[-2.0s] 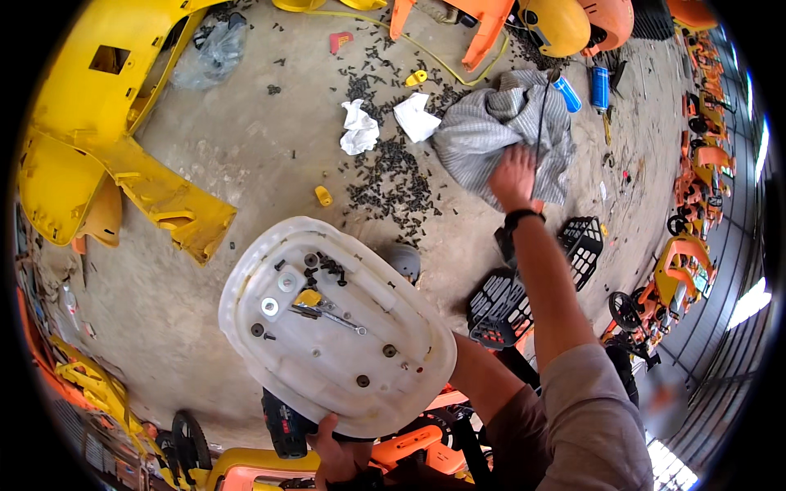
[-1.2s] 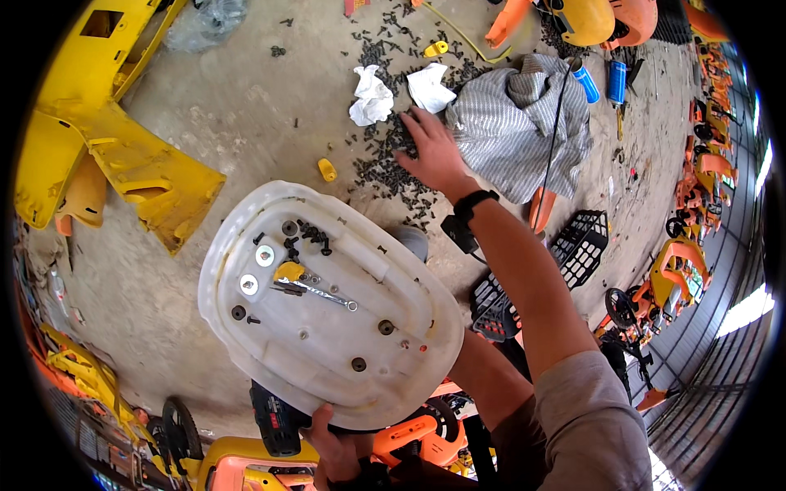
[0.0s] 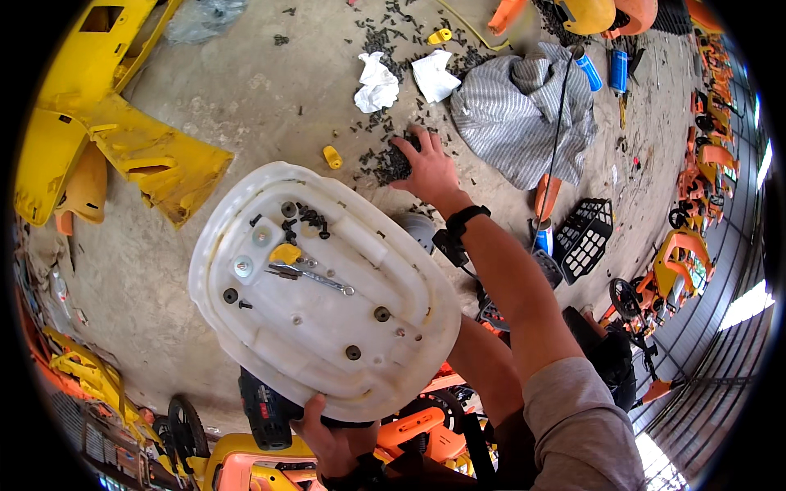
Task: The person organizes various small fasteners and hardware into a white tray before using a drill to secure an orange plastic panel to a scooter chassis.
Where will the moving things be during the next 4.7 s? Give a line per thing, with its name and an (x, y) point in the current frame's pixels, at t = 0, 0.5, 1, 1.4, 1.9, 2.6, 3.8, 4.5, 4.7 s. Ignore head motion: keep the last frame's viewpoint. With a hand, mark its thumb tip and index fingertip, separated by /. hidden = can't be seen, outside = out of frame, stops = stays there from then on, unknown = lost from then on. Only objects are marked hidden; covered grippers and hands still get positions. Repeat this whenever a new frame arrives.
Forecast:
white plastic tray: (324, 292) (329, 293) (324, 295) (325, 295) (334, 283) (291, 292) (306, 289) (315, 288) (317, 289)
blue cordless drill: (268, 411) (274, 409) (276, 408) (280, 404) (293, 399) (266, 428) (272, 426) (279, 414) (280, 409)
handful of black screws: (395, 161) (393, 172) (405, 182) (429, 195) (357, 286) (329, 259) (350, 259) (361, 258) (357, 261)
left hand: (330, 404)/(300, 380) (327, 399)/(298, 378) (328, 398)/(302, 377) (332, 394)/(312, 370) (343, 393)/(325, 366) (313, 404)/(279, 392) (322, 404)/(290, 388) (334, 396)/(303, 367) (335, 394)/(306, 362)
right hand: (398, 185)/(396, 140) (400, 190)/(397, 163) (410, 184)/(407, 170) (431, 203)/(421, 191) (407, 291)/(386, 282) (397, 196)/(376, 164) (422, 204)/(417, 185) (421, 197)/(421, 188) (418, 202)/(420, 198)

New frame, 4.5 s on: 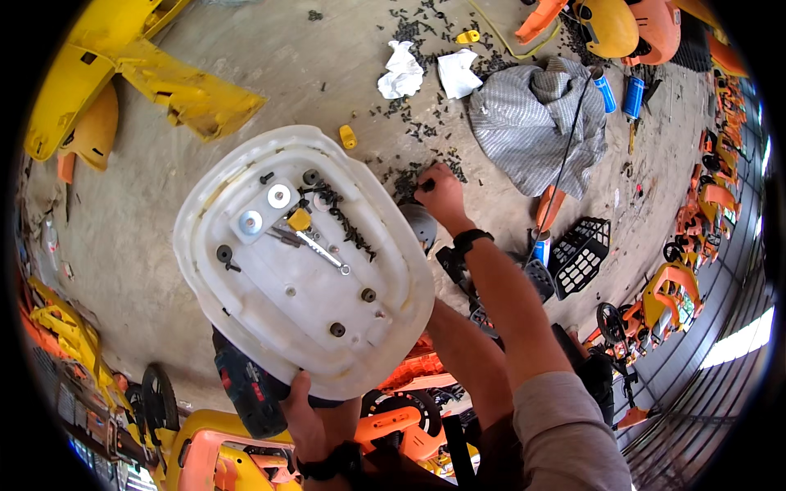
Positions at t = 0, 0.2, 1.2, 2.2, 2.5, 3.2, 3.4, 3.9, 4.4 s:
white plastic tray: (303, 261) (306, 263) (293, 256) (294, 273) (291, 275) (296, 274) (297, 277) (299, 268) (286, 275)
handful of black screws: (355, 234) (354, 233) (343, 236) (346, 250) (342, 252) (350, 252) (350, 255) (349, 247) (334, 255)
handful of black screws: hidden hidden (416, 189) (404, 183) (399, 184) (421, 185) (402, 226) hidden hidden
left hand: (310, 377)/(280, 343) (311, 373)/(285, 339) (295, 368)/(263, 351) (299, 381)/(263, 362) (297, 382)/(266, 363) (298, 379)/(271, 361) (297, 378)/(266, 362) (298, 371)/(273, 355) (289, 377)/(258, 362)
right hand: (421, 190)/(422, 181) (418, 191)/(420, 188) (435, 182)/(447, 186) (398, 200)/(410, 178) (393, 202)/(401, 182) (419, 182)/(417, 177) (405, 229)/(396, 219) (439, 194)/(442, 177) (398, 201)/(395, 173)

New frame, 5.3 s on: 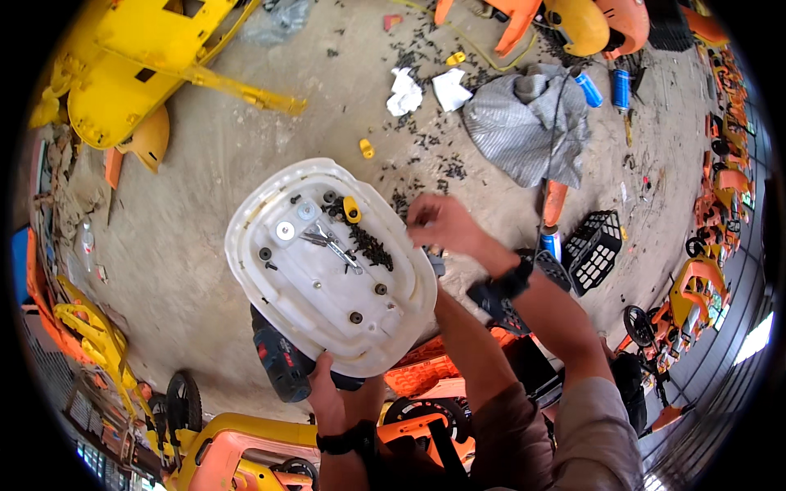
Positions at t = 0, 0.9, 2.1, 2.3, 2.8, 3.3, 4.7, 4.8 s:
white plastic tray: (330, 266) (482, 388) (701, 322) (709, 302) (754, 249) (749, 215) (752, 161) (752, 159)
blue cordless drill: (281, 361) outside (727, 87) (695, 60) hidden hidden (734, 85) (736, 86)
handful of black screws: (371, 248) (537, 364) (690, 348) (702, 328) (751, 273) (748, 234) (753, 170) (753, 169)
left hand: (328, 355)/(309, 340) outside/(348, 486) (739, 119)/(728, 99) (703, 72)/(690, 50) unknown
right hand: (409, 235)/(410, 224) (528, 409)/(511, 398) (674, 380)/(676, 377) (692, 357)/(693, 357) (753, 290)/(751, 284) (749, 244)/(748, 241) (754, 173)/(753, 172) (754, 171)/(753, 171)

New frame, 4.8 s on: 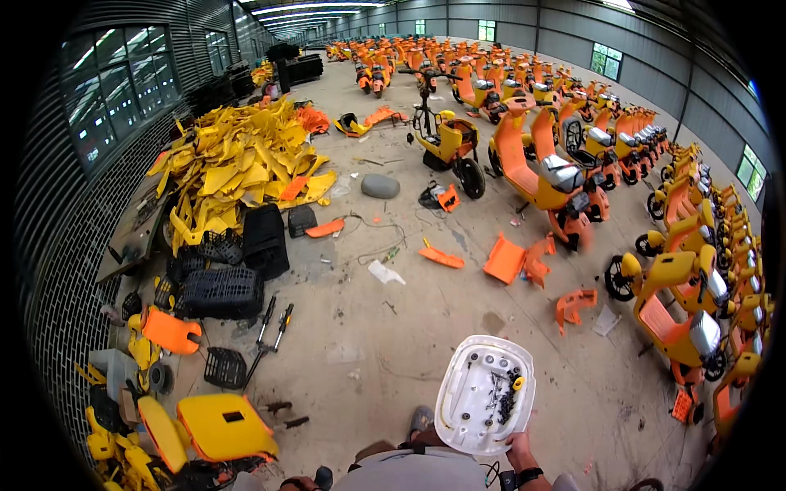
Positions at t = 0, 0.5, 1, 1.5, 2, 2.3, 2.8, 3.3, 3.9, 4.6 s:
white plastic tray: (485, 394) (472, 281) (454, 224) (458, 185) (451, 183) (442, 183) (433, 196) (428, 230) (429, 226) (427, 221)
blue cordless drill: (323, 477) (336, 373) (325, 274) (326, 220) (329, 184) (338, 158) (376, 128) (408, 142) (419, 168) hidden
handful of black screws: (506, 404) (492, 290) (469, 232) (468, 192) (452, 190) (442, 190) (428, 201) (424, 235) (425, 230) hidden
left hand: (324, 483)/(318, 484) (334, 388)/(328, 393) (328, 284)/(326, 287) (334, 234)/(329, 239) (330, 188)/(327, 191) (336, 160)/(333, 162) (370, 126)/(372, 125) (400, 139)/(403, 140) (405, 165)/(408, 165) (400, 162)/(399, 163)
right hand: (507, 438)/(507, 431) (494, 322)/(495, 320) (468, 252)/(470, 251) (463, 204)/(465, 203) (439, 194)/(445, 198) (424, 192)/(427, 195) (408, 196)/(410, 199) (405, 229)/(405, 229) (417, 229)/(417, 233) (447, 197)/(451, 200)

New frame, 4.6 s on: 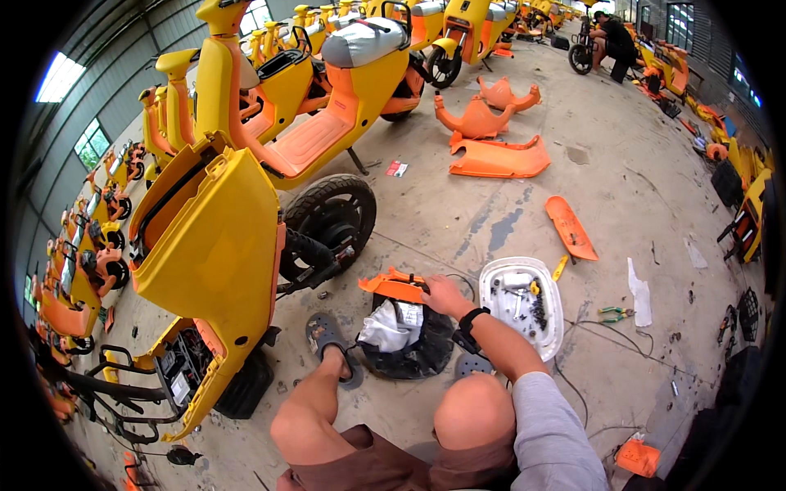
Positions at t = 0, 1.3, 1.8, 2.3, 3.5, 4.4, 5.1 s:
blue cordless drill: hidden (280, 361) (284, 370) (282, 381) (284, 389) (281, 382) (284, 390)
orange plastic panel with black insert: (395, 286) (410, 361) stops
left hand: (303, 474)/(303, 475) (289, 369)/(308, 355) (286, 371)/(303, 357) (277, 381)/(295, 367) (282, 394)/(295, 383) (278, 389)/(291, 380) (283, 389)/(297, 380)
right hand: (425, 295)/(426, 285) (439, 375)/(428, 368) (450, 365)/(440, 360) (536, 327)/(538, 322) (547, 315)/(544, 318) (551, 321)/(536, 320) (534, 334)/(536, 333)

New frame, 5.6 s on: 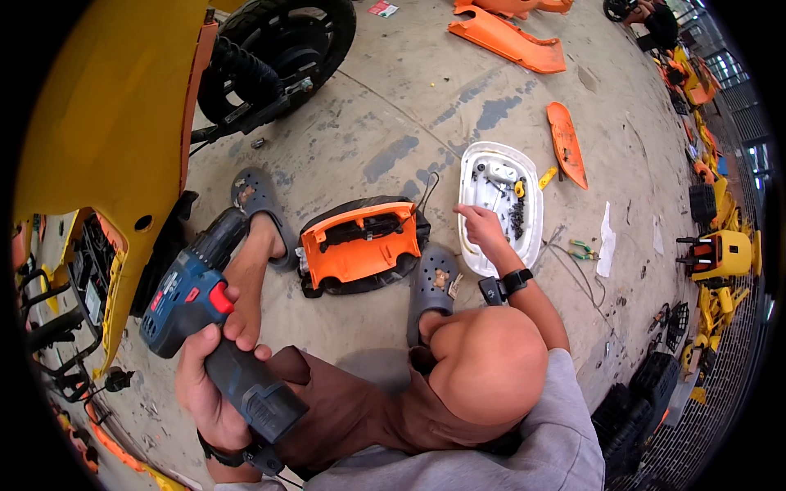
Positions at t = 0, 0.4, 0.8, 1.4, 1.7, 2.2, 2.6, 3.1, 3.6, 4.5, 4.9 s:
blue cordless drill: (203, 313) (218, 312) (226, 313) (223, 310) (223, 308) (222, 314) (221, 312) (217, 312) (217, 315) (225, 315) (216, 323)
orange plastic panel with black insert: (361, 243) (361, 243) (361, 243) (361, 243) (361, 245) (351, 194) (360, 212) (350, 228) (349, 225) (352, 191) (352, 191)
long thin screwdriver bit: hidden hidden hidden (398, 237) (398, 233) (396, 227) (395, 222) (381, 230) (385, 226) (401, 207) hidden
left hand: (207, 327)/(228, 293) (236, 326)/(251, 290) (251, 325)/(263, 294) (244, 317)/(257, 290) (249, 320)/(259, 293) (250, 327)/(259, 298) (245, 332)/(256, 302) (241, 330)/(252, 303) (242, 330)/(252, 304) (255, 333)/(261, 303) (251, 364)/(264, 312)
right hand: (462, 208)/(458, 216) (437, 211)/(438, 190) (433, 213)/(430, 208) (418, 241)/(425, 226) (396, 232)/(412, 203) (384, 187)/(410, 187) (398, 215)/(425, 221) (391, 227)/(405, 215) (399, 226)/(411, 221) (412, 199)/(419, 203) (394, 195)/(375, 190)

